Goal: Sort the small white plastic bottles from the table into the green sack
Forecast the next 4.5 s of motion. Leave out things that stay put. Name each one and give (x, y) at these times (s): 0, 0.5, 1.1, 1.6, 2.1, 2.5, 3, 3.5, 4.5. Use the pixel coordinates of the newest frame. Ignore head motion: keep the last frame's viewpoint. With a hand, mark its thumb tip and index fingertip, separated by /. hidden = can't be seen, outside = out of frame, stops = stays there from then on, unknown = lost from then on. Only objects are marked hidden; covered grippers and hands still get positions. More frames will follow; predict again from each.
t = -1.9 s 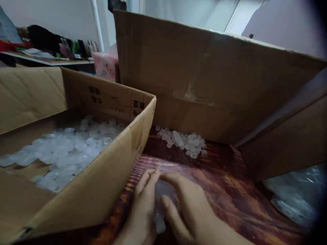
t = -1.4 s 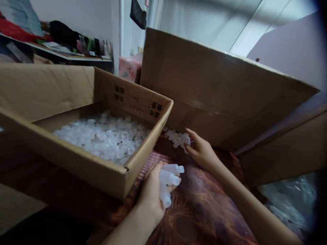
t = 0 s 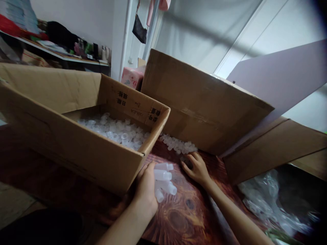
bunch of small white plastic bottles: (163, 180) (164, 179) (165, 178) (168, 181) (174, 189) (179, 196) (180, 207) (185, 202) (182, 188)
handful of small translucent bottle caps: hidden hidden hidden (182, 168) (189, 178) (196, 186) hidden hidden (210, 235)
left hand: (158, 162)/(160, 166) (159, 161)/(162, 165) (160, 159)/(163, 163) (161, 162)/(159, 167) (170, 164)/(167, 173) (173, 166)/(171, 178) (184, 180)/(188, 190) (183, 171)/(181, 183) (172, 162)/(175, 173)
right hand: (183, 162)/(183, 158) (181, 163)/(185, 155) (180, 161)/(181, 157) (183, 168)/(180, 164) (187, 184)/(185, 174) (193, 191)/(190, 182) (212, 210)/(198, 206) (216, 211)/(206, 192) (191, 207)/(189, 200)

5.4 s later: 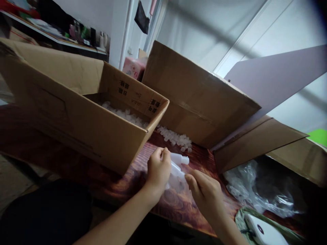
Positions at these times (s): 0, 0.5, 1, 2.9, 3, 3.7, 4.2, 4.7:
bunch of small white plastic bottles: (175, 170) (176, 172) hidden (240, 215) (236, 194) (184, 171) (180, 173) (181, 174)
right hand: (186, 176)/(189, 187) (190, 184)/(187, 183) (188, 186)/(183, 178) unknown

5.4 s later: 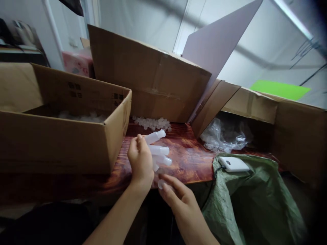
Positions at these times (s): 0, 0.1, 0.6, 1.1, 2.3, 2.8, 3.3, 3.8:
bunch of small white plastic bottles: (158, 150) (157, 151) (154, 148) (154, 148) (156, 156) (170, 164) (243, 198) (280, 222)
left hand: (141, 134)/(146, 140) (140, 135)/(146, 141) (136, 136)/(143, 143) (139, 137)/(144, 142) (142, 139)/(146, 144) (160, 145)/(160, 149) (242, 168)/(233, 172) (295, 208)/(296, 204)
right hand: (162, 186)/(159, 179) (162, 182)/(161, 174) (157, 171)/(158, 166) (164, 168)/(160, 160) (165, 194)/(161, 175) (174, 192)/(171, 185) (244, 214)/(228, 197) (269, 213)/(277, 216)

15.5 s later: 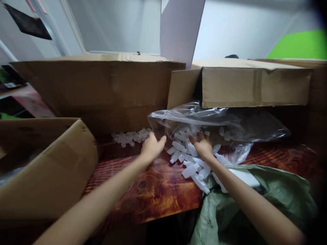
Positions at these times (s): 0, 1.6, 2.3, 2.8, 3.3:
pile of small white plastic bottles: (190, 158) (128, 155) (124, 165) (113, 168) (116, 170)

